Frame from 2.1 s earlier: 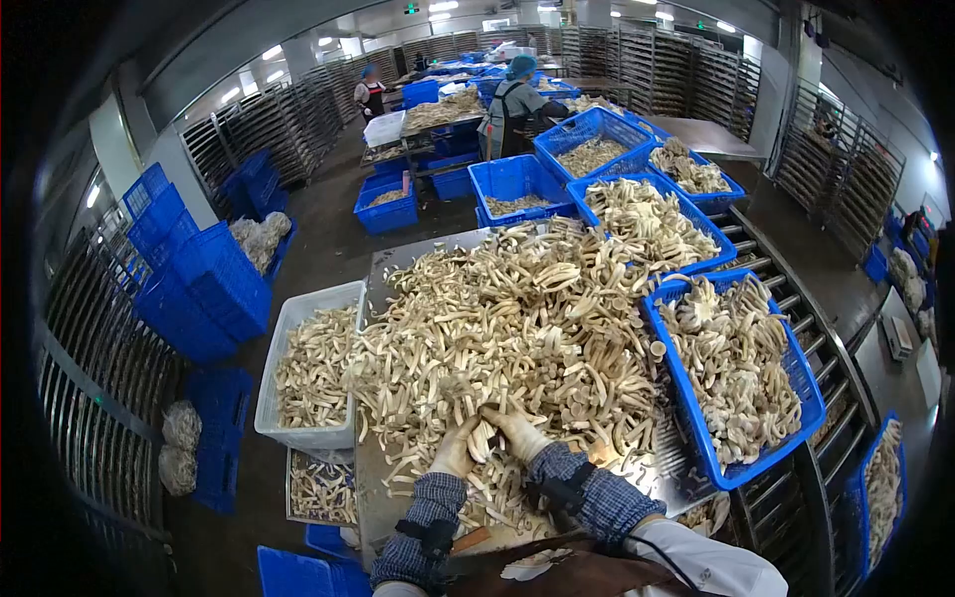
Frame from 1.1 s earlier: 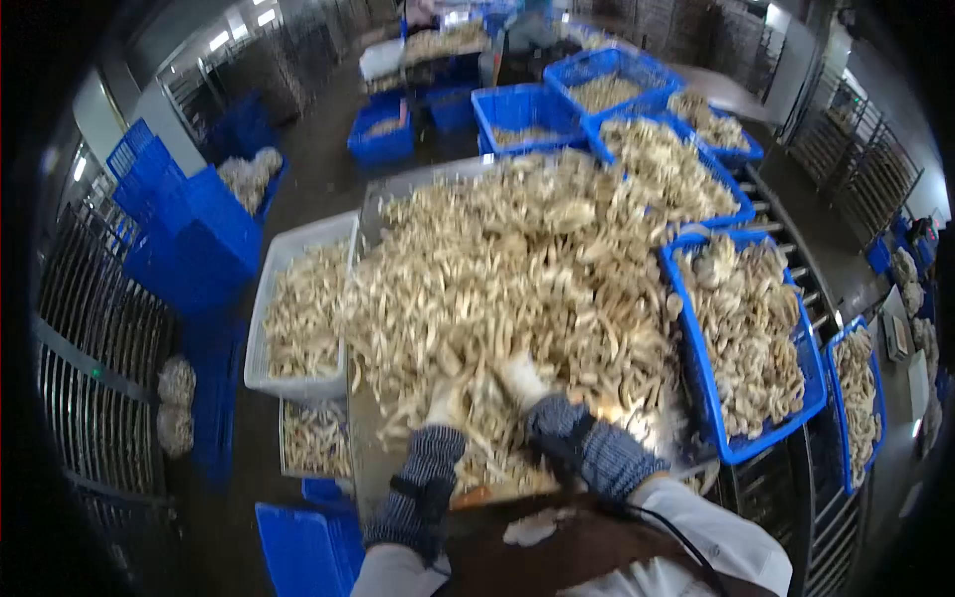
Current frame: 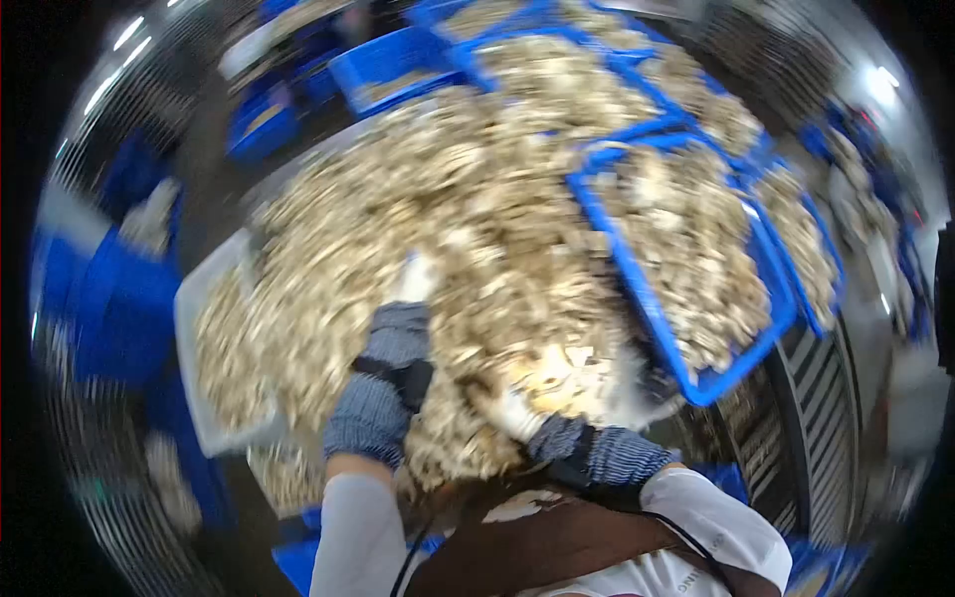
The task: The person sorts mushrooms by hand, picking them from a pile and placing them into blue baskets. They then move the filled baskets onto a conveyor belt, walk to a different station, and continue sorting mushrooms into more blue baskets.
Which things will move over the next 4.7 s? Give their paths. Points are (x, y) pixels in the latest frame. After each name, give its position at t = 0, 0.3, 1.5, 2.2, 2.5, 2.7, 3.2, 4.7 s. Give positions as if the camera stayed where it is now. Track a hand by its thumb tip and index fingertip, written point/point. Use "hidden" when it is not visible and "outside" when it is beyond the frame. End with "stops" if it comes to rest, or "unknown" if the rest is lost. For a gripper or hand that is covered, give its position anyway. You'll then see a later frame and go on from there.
left hand: (432, 264)/(426, 255) (475, 242)/(454, 226) (492, 275)/(474, 251) (430, 330)/(398, 312) (397, 323)/(375, 311) (384, 315)/(375, 303) (421, 288)/(422, 284) (472, 275)/(459, 247)
right hand: (470, 388)/(468, 377) (517, 364)/(515, 354) (537, 347)/(536, 330) (430, 313)/(442, 287) (404, 286)/(409, 284) (463, 246)/(463, 236) (440, 273)/(439, 249) (518, 236)/(536, 229)

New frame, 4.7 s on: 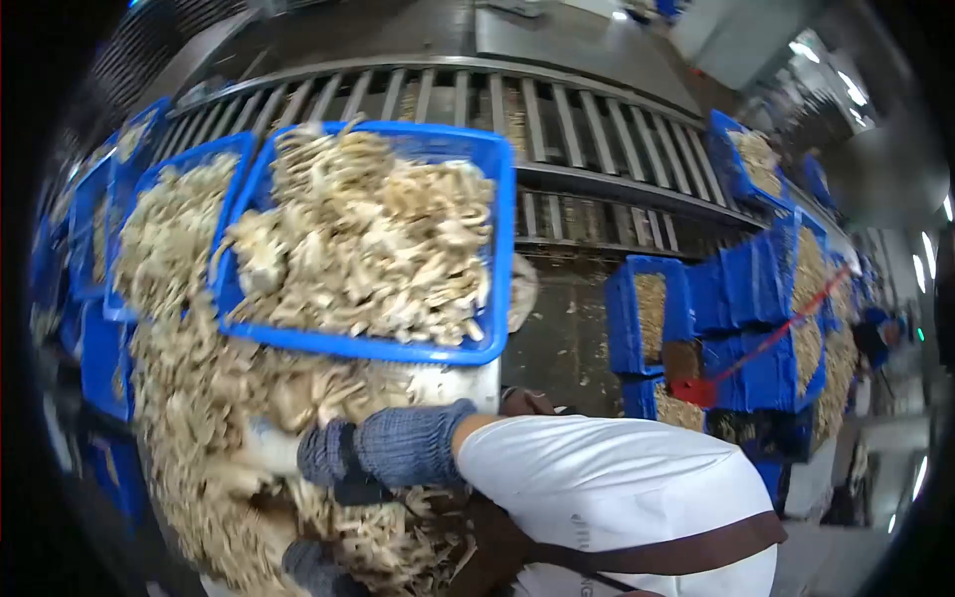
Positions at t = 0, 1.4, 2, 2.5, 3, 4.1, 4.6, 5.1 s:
left hand: (265, 483)/(242, 472) (282, 587)/(279, 589) (273, 559)/(275, 551) (282, 556)/(285, 547) (299, 552)/(289, 543) (286, 584)/(282, 565) (324, 580)/(311, 574) (330, 587)/(313, 580)
right hand: (233, 462)/(238, 425) (235, 486)/(206, 476) (233, 528)/(216, 498) (271, 561)/(263, 545) (263, 547)/(263, 526) (256, 509)/(241, 482) (305, 590)/(287, 567) (295, 580)/(297, 561)

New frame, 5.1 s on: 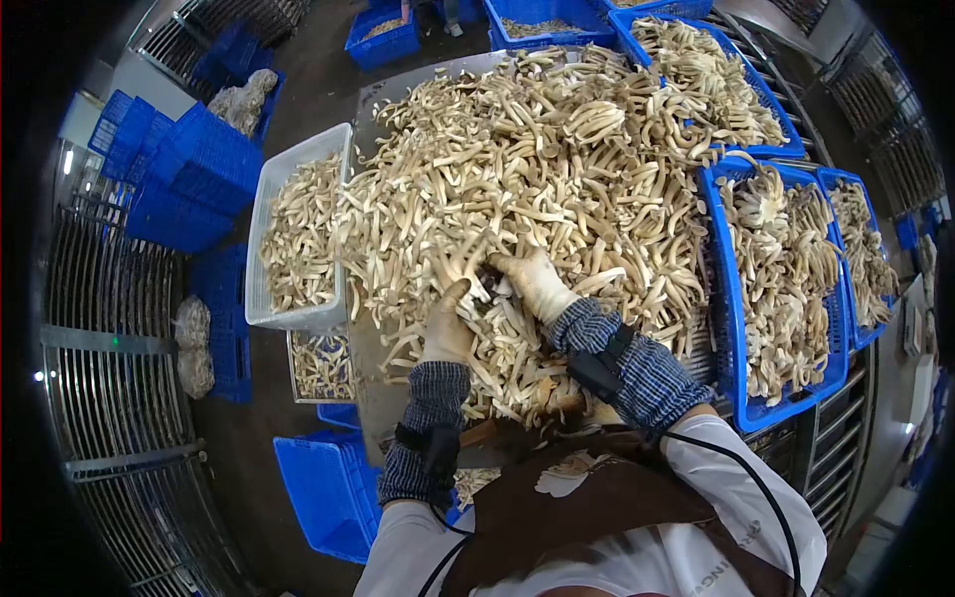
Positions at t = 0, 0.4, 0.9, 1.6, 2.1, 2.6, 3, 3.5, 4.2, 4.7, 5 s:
pale long-stemmed mushroom cluster: hidden hidden hidden (622, 267) (622, 267) (517, 317) (488, 326) (483, 323) hidden hidden hidden
left hand: (475, 301)/(480, 279) (453, 301)/(465, 281) (437, 249)/(406, 253) (552, 300)/(520, 289) (596, 298)/(606, 257) (508, 316)/(517, 303) (477, 333)/(489, 319) (457, 339)/(470, 335) (448, 347)/(456, 337) (465, 357)/(458, 333) (525, 381)/(524, 356)
right hand: (491, 261)/(499, 259) (486, 249)/(494, 251) (472, 222)/(469, 197) (636, 330)/(629, 291) (666, 268)/(678, 241) (546, 328)/(550, 291) (500, 329)/(504, 308) (482, 340)/(490, 318) (497, 340)/(510, 300) (575, 319)/(598, 277) (534, 359)/(538, 335)

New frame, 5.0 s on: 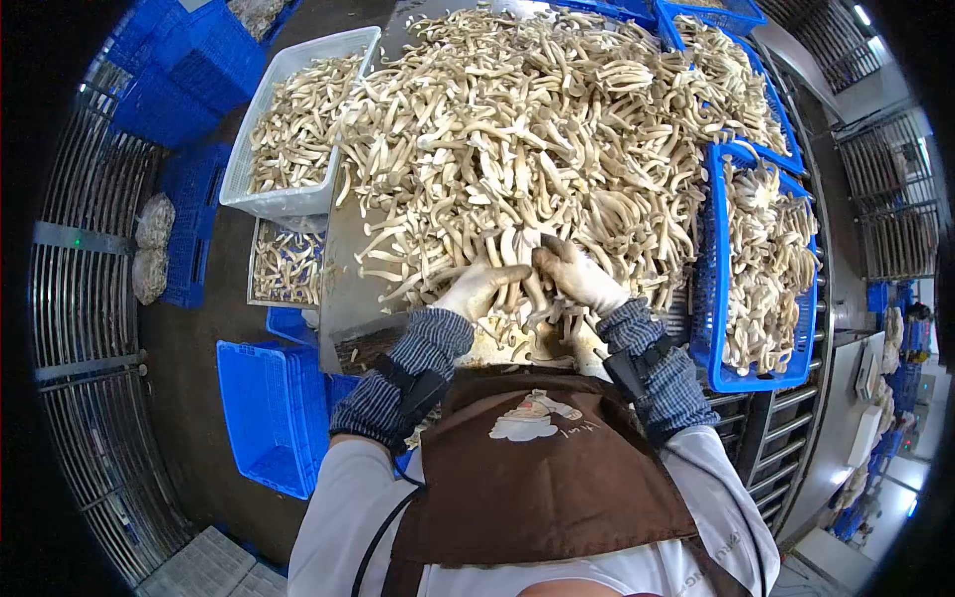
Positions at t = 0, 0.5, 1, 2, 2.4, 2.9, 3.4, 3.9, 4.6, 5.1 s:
left hand: (526, 274)/(524, 255) (471, 263)/(476, 259) (448, 247)/(422, 226) (456, 223)/(458, 222) (471, 217)/(464, 204) (475, 212)/(467, 202) (455, 214)/(445, 203) (492, 277)/(487, 271) (527, 248)/(514, 234) (578, 234)/(540, 199)
right hand: (539, 254)/(541, 238) (544, 255)/(544, 245) (532, 266)/(532, 253) (511, 245)/(513, 214) (493, 247)/(499, 241) (481, 252)/(484, 231) (493, 222)/(503, 189) (538, 318)/(539, 296) (564, 249)/(578, 219) (591, 220)/(598, 188)

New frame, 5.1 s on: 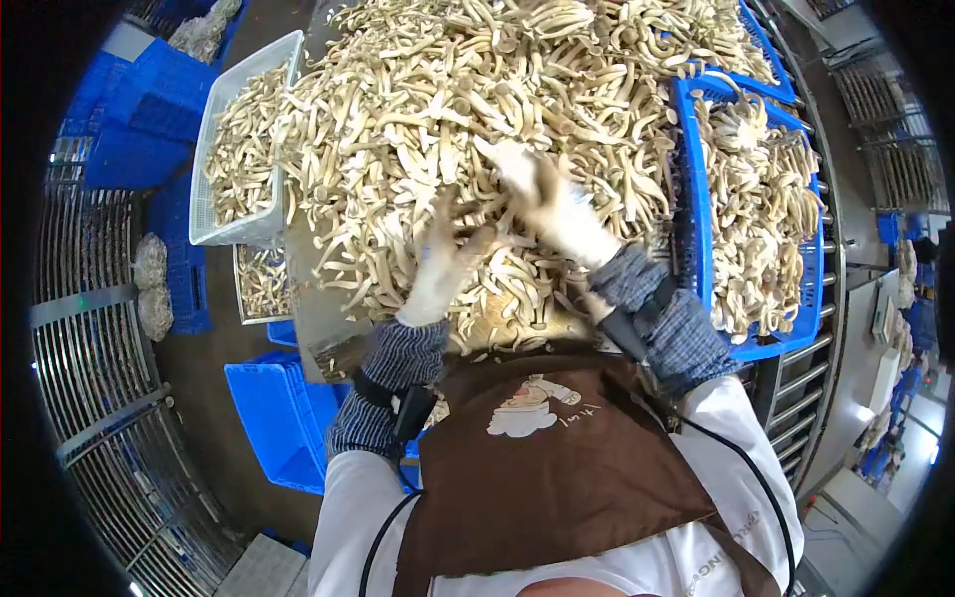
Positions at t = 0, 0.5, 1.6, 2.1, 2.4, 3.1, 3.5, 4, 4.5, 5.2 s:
left hand: (496, 227)/(456, 189) (474, 246)/(470, 233) (499, 225)/(493, 206) (480, 213)/(461, 188) (476, 217)/(467, 184) (549, 221)/(560, 191) (540, 219)/(512, 185) (562, 190)/(551, 174) (561, 152)/(561, 171) (588, 179)/(586, 191)
right hand: (520, 201)/(527, 159) (484, 258)/(484, 233) (516, 228)/(527, 202) (525, 228)/(535, 216) (579, 217)/(593, 207) (549, 349)/(545, 323) (587, 245)/(587, 228) (609, 259)/(621, 252) (676, 225)/(668, 224) (618, 219)/(620, 193)

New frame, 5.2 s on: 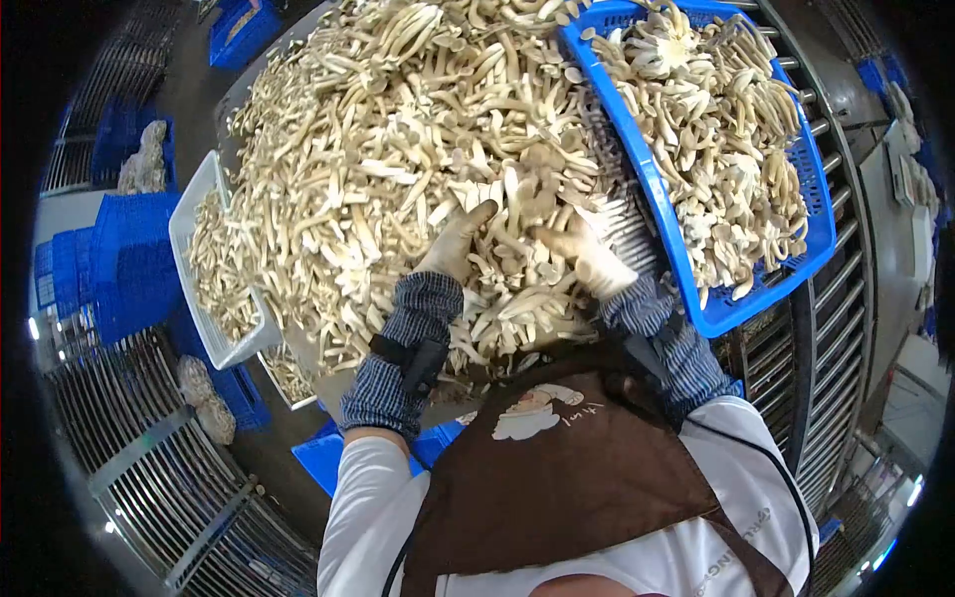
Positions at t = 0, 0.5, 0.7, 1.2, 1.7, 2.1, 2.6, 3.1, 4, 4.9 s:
brown-capped mushroom cluster: (530, 194) (506, 216) (524, 215) (519, 215) (500, 180) (498, 232) (452, 265) hidden hidden hidden
left hand: (493, 204)/(506, 208) (423, 225)/(438, 232) (414, 248)/(405, 231) (490, 287)/(493, 254) (499, 221)/(480, 181) (437, 236)/(425, 222) (456, 287)/(437, 254) (430, 282)/(422, 267) (429, 256)/(417, 234) (497, 177)/(502, 173)
right hand: (541, 234)/(537, 200) (520, 257)/(523, 223) (537, 252)/(540, 226) (532, 278)/(535, 241) (511, 203)/(513, 184) (480, 244)/(490, 220) (464, 265)/(461, 261) (477, 248)/(484, 225) (494, 303)/(489, 270) (500, 180)/(515, 152)

